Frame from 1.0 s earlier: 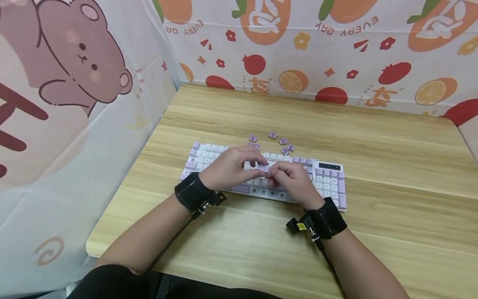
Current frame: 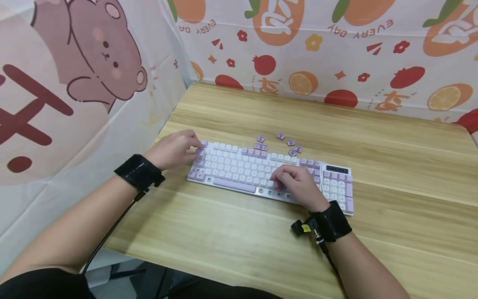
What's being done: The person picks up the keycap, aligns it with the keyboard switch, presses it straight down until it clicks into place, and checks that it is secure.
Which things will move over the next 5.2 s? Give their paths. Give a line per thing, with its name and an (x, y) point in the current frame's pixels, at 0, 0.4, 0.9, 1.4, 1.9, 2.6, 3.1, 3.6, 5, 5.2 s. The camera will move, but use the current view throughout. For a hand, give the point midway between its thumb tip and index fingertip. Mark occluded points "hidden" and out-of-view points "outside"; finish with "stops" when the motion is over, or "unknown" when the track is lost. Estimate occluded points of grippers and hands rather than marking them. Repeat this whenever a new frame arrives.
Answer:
right hand: (261, 177) (261, 178) (261, 178) (260, 177) (260, 177) (259, 178) (257, 179) (253, 171) (263, 141) (262, 137)

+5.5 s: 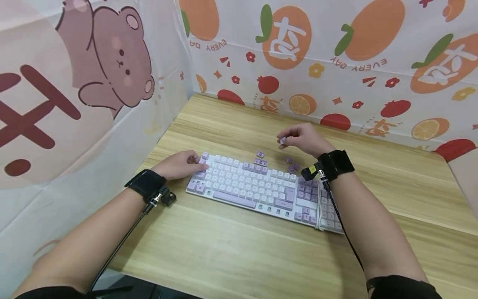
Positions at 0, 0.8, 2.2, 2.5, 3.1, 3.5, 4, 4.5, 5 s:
small purple keycap: (283, 140) (286, 174) hidden hidden hidden (289, 189) (278, 205) (273, 205) (283, 206)
left hand: (190, 166) (192, 168) (276, 178) (274, 184) (272, 188) (272, 190) (268, 188) (264, 192) (265, 193)
right hand: (268, 140) (273, 175) (272, 176) (268, 182) (269, 185) (270, 189) (266, 205) (264, 206) (271, 208)

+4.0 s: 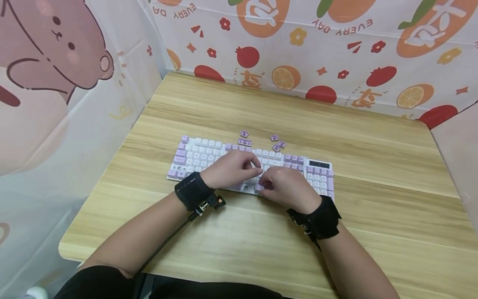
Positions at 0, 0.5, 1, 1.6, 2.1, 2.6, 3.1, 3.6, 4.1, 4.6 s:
left hand: (248, 172) (244, 175) (245, 177) stops
right hand: (247, 189) (245, 190) (253, 192) (254, 194) (253, 195) (254, 194) (254, 194) (258, 190) (253, 193) (252, 193)

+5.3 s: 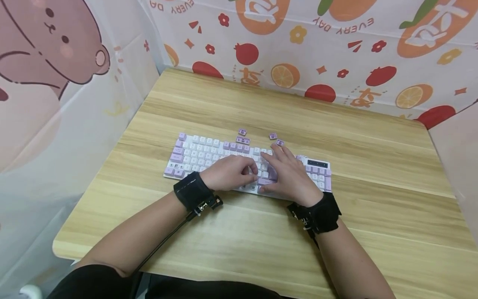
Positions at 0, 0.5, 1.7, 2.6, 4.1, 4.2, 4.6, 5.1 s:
long purple keycap: (243, 140) (243, 140) (243, 140) hidden (265, 153) (265, 154) (267, 158) (258, 163)
left hand: (244, 178) (245, 179) (235, 135) (235, 140) (257, 148) (258, 148) (259, 153) (247, 165)

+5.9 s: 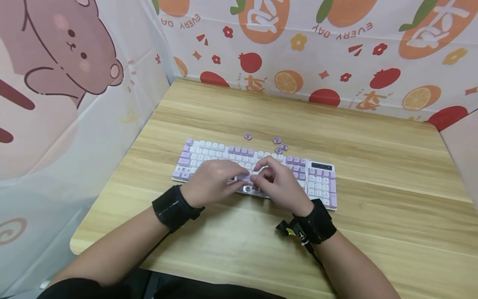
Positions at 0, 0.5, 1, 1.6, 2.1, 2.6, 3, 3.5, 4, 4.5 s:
long purple keycap: (243, 178) (178, 159) (182, 166) stops
left hand: (234, 178) (167, 162) (168, 165) (170, 167) (168, 163) (168, 165) (168, 166) (165, 140) (163, 137) (166, 141)
right hand: (241, 175) (245, 173) (245, 175) (243, 177) (240, 179) (238, 181) (239, 181) (251, 167) (252, 139) (230, 134)

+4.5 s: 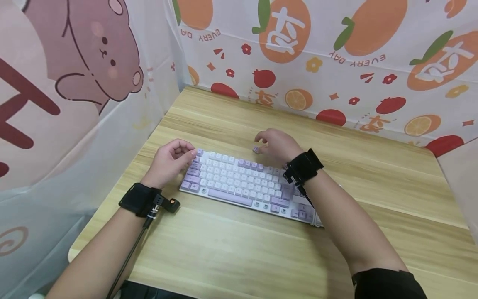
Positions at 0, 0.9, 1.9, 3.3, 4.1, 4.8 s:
small purple keycap: (256, 149) hidden (264, 157) (202, 191) stops
right hand: (243, 147) (239, 148) (246, 158) (187, 193) stops

